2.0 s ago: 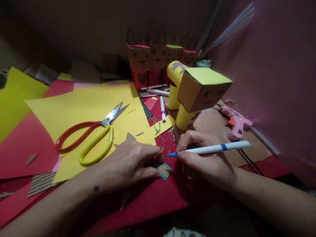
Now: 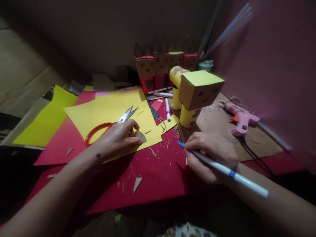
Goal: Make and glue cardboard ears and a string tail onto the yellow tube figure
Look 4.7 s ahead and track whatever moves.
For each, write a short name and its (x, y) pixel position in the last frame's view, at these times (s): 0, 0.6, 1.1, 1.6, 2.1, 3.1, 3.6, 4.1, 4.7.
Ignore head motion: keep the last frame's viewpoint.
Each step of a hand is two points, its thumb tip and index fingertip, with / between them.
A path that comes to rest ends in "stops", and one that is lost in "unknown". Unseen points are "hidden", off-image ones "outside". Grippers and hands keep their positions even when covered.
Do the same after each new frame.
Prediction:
white marker with blue tip: (220, 167) (221, 164) (198, 151) (197, 171) (199, 156) (191, 147) (186, 149) (185, 149) (188, 149)
pointed brown cardboard ear: (141, 137) (160, 157) (166, 147) (167, 150) (165, 152) (162, 154) (157, 153) stops
left hand: (141, 139)/(138, 133) (161, 144)/(152, 151) (165, 136)/(157, 144) (160, 150)/(165, 144) (163, 144)/(163, 154) (163, 163)/(164, 157) (158, 169)/(165, 156) stops
right hand: (186, 153)/(186, 158) (186, 149)/(186, 154) (176, 153)/(172, 138) (179, 161)/(171, 166) (179, 149)/(176, 142) (169, 150)/(169, 150) (165, 151)/(165, 151) stops

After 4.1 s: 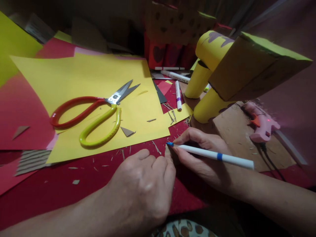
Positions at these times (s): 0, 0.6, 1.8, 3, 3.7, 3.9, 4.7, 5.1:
white marker with blue tip: (209, 154) (212, 154) (216, 155) (216, 154) (215, 156) (215, 158) (222, 160) (222, 161)
right hand: (176, 151)/(178, 151) (177, 150)/(180, 152) (179, 149)/(182, 152) (178, 148)/(180, 150) (177, 150)/(179, 151) (178, 151)/(180, 154) (181, 151)/(183, 156) (181, 153)/(183, 158)

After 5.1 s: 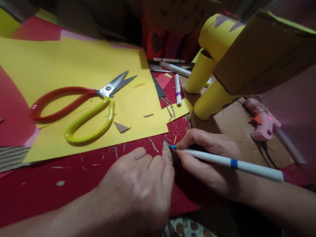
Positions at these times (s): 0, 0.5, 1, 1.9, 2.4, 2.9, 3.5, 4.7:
white marker with blue tip: (224, 161) (223, 160) (225, 160) (236, 163) (234, 163) (236, 165) (226, 162) (234, 162)
right hand: (180, 152)/(182, 157) (181, 149)/(182, 154) (181, 150)/(182, 155) (186, 150)/(186, 157) (187, 151)/(186, 157) (187, 152)/(187, 158) (180, 150)/(180, 155) (187, 150)/(186, 157)

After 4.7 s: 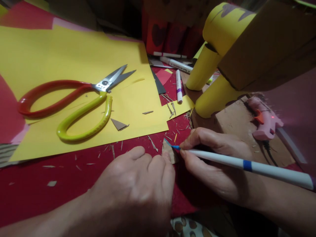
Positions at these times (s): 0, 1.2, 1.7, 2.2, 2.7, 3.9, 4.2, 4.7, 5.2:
white marker with blue tip: (238, 163) (243, 167) (241, 168) (243, 166) (246, 165) (250, 167) (249, 165) stops
left hand: (166, 175)/(172, 154) (165, 173)/(170, 155) (166, 176)/(171, 156) (169, 169)/(171, 154) (168, 170)/(170, 154) (166, 173)/(170, 156) (166, 171)/(170, 155) (168, 172)/(168, 160) (166, 171)/(170, 157)
right hand: (188, 149)/(187, 156) (191, 152)/(190, 159) (188, 154)/(187, 160) (191, 151)/(188, 159) (192, 151)/(190, 158) (194, 156)/(192, 164) (193, 152)/(191, 160) stops

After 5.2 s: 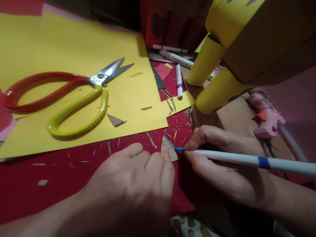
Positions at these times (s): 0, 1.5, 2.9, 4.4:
white marker with blue tip: (253, 161) (255, 163) (249, 160) (260, 165)
right hand: (195, 151)/(192, 158) (195, 155)/(193, 162) (190, 152)/(190, 159) (198, 158)/(197, 167)

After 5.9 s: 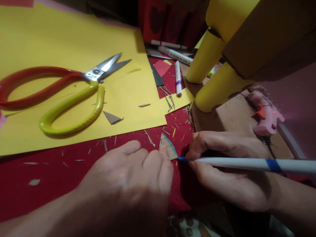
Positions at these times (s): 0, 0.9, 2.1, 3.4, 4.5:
left hand: (160, 166)/(166, 153) (169, 164)/(167, 158) (167, 166)/(166, 160) (167, 162)/(166, 158) (167, 166)/(166, 159)
right hand: (200, 160)/(198, 166) (196, 156)/(196, 164) (199, 159)/(197, 167) (198, 160)/(195, 166) (193, 159)/(193, 165)

